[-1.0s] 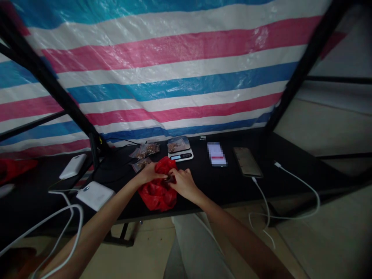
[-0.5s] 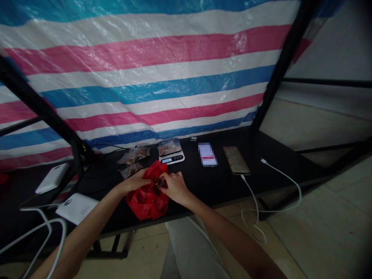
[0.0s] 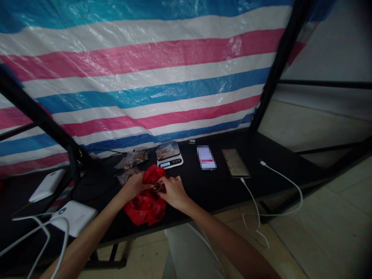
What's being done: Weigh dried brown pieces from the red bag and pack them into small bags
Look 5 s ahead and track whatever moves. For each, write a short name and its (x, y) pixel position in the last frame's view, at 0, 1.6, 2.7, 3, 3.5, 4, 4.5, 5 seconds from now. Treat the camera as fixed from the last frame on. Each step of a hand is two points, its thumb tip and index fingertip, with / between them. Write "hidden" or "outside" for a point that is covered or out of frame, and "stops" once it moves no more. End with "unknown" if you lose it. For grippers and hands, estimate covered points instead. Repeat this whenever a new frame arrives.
red plastic bag: (145, 201) (146, 202) (147, 197) (148, 195) (148, 196) (147, 194) (128, 191) (128, 191)
small clear plastic cup: (158, 188) (159, 187) (161, 187) (163, 186) (161, 186) (161, 185) (172, 160) (176, 153)
left hand: (153, 185)/(148, 181) (155, 182)/(154, 183) (147, 175)/(149, 170) (147, 174)/(149, 169) (149, 174)/(150, 170) (147, 174)/(147, 169) (133, 168)/(130, 159) (171, 153)/(169, 143)
right hand: (159, 194)/(159, 183) (160, 193)/(160, 184) (162, 192)/(162, 184) (163, 191)/(162, 183) (162, 189)/(161, 183) (162, 190)/(161, 182) (169, 164)/(171, 156) (175, 158)/(176, 150)

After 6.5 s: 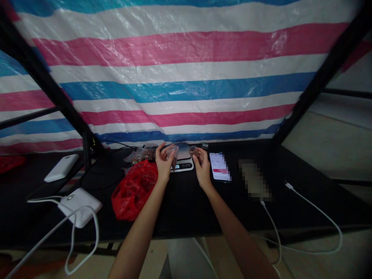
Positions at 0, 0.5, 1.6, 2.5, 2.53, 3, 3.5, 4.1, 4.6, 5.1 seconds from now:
small clear plastic cup: (194, 150) (195, 154) (202, 155) (199, 153) (198, 153) (198, 155) (196, 155) (182, 169) (169, 182) (169, 182)
small clear bag of brown pieces: (170, 153) (183, 155) (183, 150) (177, 152) stops
left hand: (176, 152)/(167, 144) (188, 161)/(183, 149) (186, 148)/(185, 140) (168, 157)/(170, 156) (169, 157)/(171, 156) (168, 157)/(171, 156) (148, 189)/(153, 181) (137, 217)/(137, 204) (120, 224)/(125, 215) (125, 215)/(125, 212)
right hand: (195, 156)/(197, 149) (194, 156)/(196, 149) (198, 154)/(200, 151) (197, 155)/(201, 148) (197, 155)/(201, 148) (196, 156)/(199, 149) (191, 156)/(193, 148) (152, 193)/(145, 186) (143, 199)/(139, 196) (137, 208)/(137, 204)

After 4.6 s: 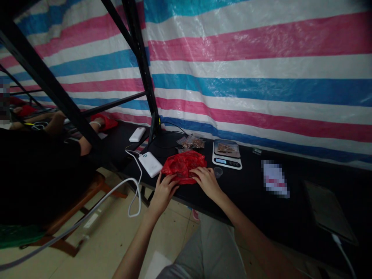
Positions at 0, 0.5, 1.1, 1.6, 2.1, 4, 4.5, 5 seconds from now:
left hand: (178, 187)/(180, 182) (181, 182)/(180, 180) (165, 173)/(167, 168) (184, 177)/(188, 171) (182, 191)/(187, 169) (191, 154)/(193, 154) (190, 194)/(189, 182) (190, 194)/(192, 192)
right hand: (194, 177)/(190, 173) (189, 181)/(189, 178) (191, 180)/(191, 178) (192, 179)/(190, 179) (191, 181)/(191, 180) (248, 143)/(244, 142) (198, 179)/(198, 180) (201, 185)/(200, 187)

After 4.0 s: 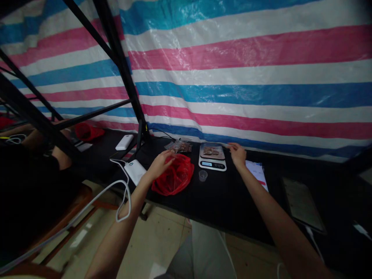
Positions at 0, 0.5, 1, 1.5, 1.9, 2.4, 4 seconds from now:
left hand: (175, 159)/(177, 159) (175, 200)/(174, 188) (174, 201)/(177, 198) (170, 188)/(172, 189) (168, 186)/(171, 186) (168, 177)/(171, 174) (163, 177)/(170, 167)
right hand: (230, 145)/(228, 143) (183, 185)/(184, 185) (186, 190)/(185, 192) (223, 153)/(223, 153) (222, 149)/(221, 150) (206, 152)/(201, 150) (188, 176)/(182, 167)

